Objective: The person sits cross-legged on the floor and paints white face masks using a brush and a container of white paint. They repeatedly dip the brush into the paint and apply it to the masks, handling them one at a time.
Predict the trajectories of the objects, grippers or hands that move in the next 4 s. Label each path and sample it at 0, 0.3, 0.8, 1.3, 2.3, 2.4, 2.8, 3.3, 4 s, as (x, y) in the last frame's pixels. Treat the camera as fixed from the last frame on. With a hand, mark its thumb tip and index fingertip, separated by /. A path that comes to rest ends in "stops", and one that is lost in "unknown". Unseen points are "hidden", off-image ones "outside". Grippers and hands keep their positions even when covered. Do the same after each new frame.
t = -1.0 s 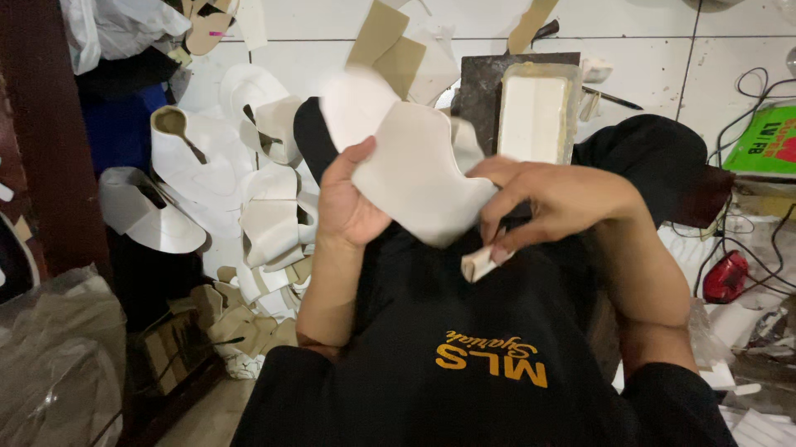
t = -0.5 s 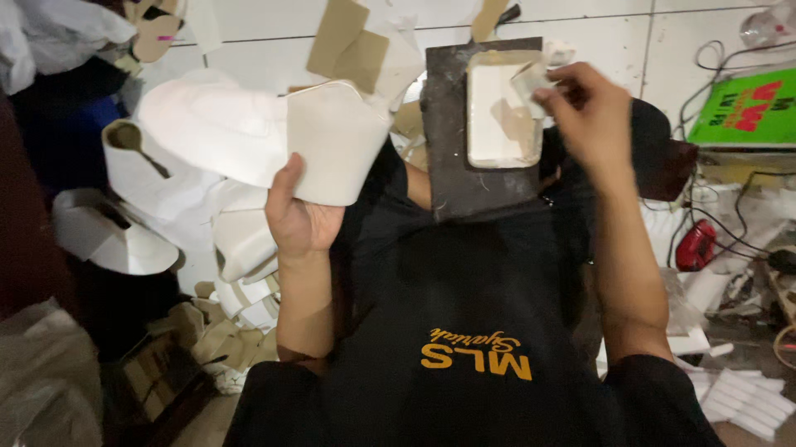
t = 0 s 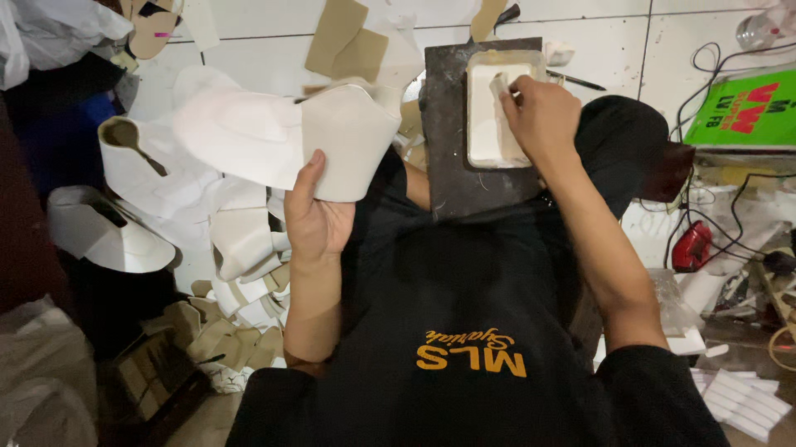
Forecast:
white mask-like shoe upper: (294, 139) (313, 135) (340, 123) (375, 128) (388, 126) (393, 126) (391, 131) (405, 127) (430, 137)
rolled white applicator brush: (504, 89) (509, 133) (522, 146) (481, 146) (423, 200) (461, 145) (465, 158) (488, 129) (523, 137)
left hand: (318, 163)/(317, 130) (320, 153)/(327, 123) (350, 143)/(360, 114) (380, 154)/(422, 122) (351, 151)/(406, 105) (355, 146)/(417, 102) (380, 169)/(432, 127) (357, 142)/(408, 102) (369, 127)/(426, 106)
right hand: (506, 100)/(518, 102) (512, 148)/(520, 141) (527, 165)/(533, 156) (492, 158)/(497, 143) (439, 213)/(457, 226) (461, 169)/(484, 153) (471, 165)/(473, 154) (505, 146)/(510, 143) (538, 145)/(534, 134)

